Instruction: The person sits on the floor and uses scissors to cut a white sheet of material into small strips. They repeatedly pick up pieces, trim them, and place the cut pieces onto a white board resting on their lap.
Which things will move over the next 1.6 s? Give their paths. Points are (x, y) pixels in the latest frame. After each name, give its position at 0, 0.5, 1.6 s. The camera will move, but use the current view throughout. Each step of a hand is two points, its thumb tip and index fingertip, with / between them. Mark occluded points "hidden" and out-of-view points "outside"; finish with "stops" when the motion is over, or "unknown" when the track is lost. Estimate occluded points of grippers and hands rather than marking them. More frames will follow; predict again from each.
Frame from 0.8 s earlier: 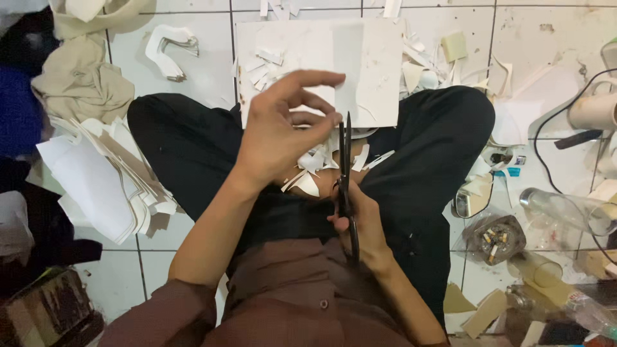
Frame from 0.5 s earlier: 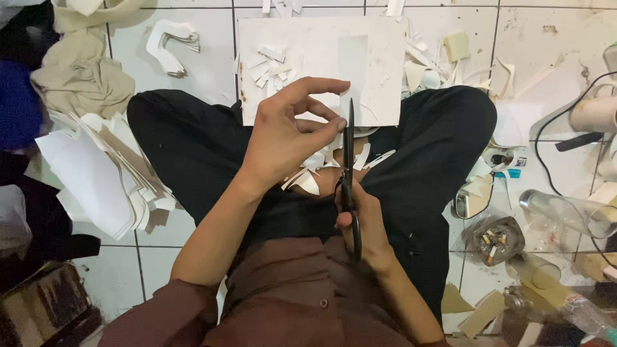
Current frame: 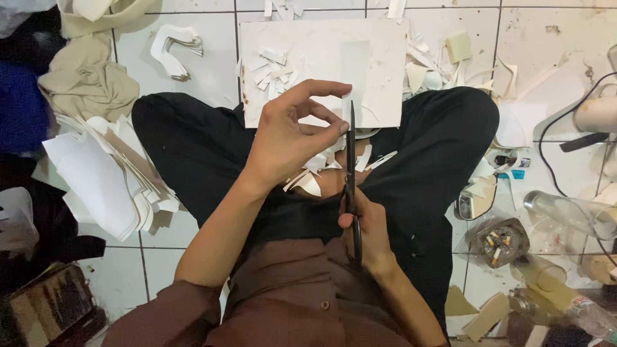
translucent white strip: (354, 81) (355, 105) (360, 125)
left hand: (342, 123)/(347, 91) (345, 129)/(347, 98) (352, 134)/(353, 95)

